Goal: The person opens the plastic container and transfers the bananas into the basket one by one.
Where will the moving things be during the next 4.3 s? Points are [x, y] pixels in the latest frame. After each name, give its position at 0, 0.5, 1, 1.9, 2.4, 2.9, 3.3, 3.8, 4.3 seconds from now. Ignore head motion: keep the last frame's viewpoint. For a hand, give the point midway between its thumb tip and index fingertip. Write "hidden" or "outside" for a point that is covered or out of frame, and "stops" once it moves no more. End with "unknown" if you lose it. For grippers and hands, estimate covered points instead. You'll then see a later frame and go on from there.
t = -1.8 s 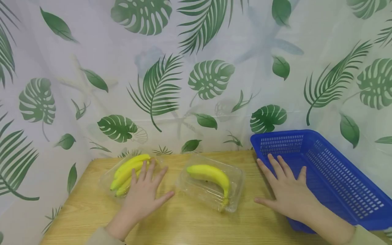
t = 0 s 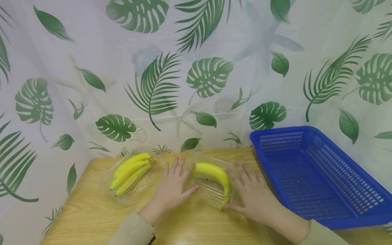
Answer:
clear plastic clamshell container with a single banana: [209, 180] [209, 182] [207, 184] [201, 192] [200, 194] [199, 197] stops
left hand: [202, 169] [202, 173] [199, 177] [193, 190] [190, 196] [189, 200] [189, 201] [190, 199] [197, 197]
right hand: [229, 181] [228, 185] [227, 185] [223, 189] [222, 191] [221, 194] [222, 194] [224, 194] [225, 192]

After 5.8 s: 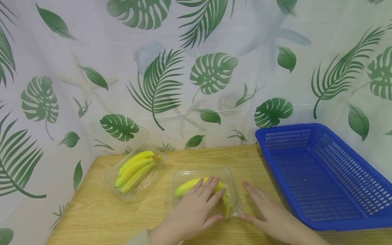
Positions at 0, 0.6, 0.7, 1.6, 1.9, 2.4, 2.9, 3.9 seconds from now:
right hand: [244, 190] [246, 196] [246, 197] [246, 201] [246, 202] [249, 201] [247, 202] [244, 205]

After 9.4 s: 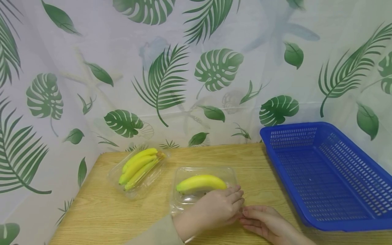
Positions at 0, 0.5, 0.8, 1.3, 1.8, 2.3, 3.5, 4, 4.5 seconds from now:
left hand: [244, 199] [243, 201] [244, 200] [243, 200] [245, 200] [246, 198] [247, 198] [243, 195] [234, 192]
right hand: [244, 205] [244, 204] [243, 204] [243, 204] [243, 204] [243, 203] [245, 202] [242, 205] [237, 209]

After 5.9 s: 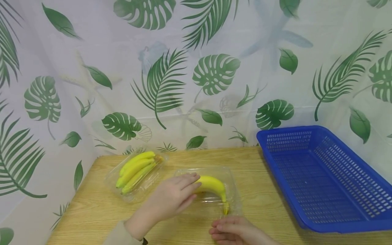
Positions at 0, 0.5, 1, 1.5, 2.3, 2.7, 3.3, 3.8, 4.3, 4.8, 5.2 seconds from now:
left hand: [206, 184] [197, 183] [193, 187] [189, 191] [188, 200] stops
right hand: [218, 218] [212, 219] [205, 219] [198, 219] [193, 213] [193, 211] stops

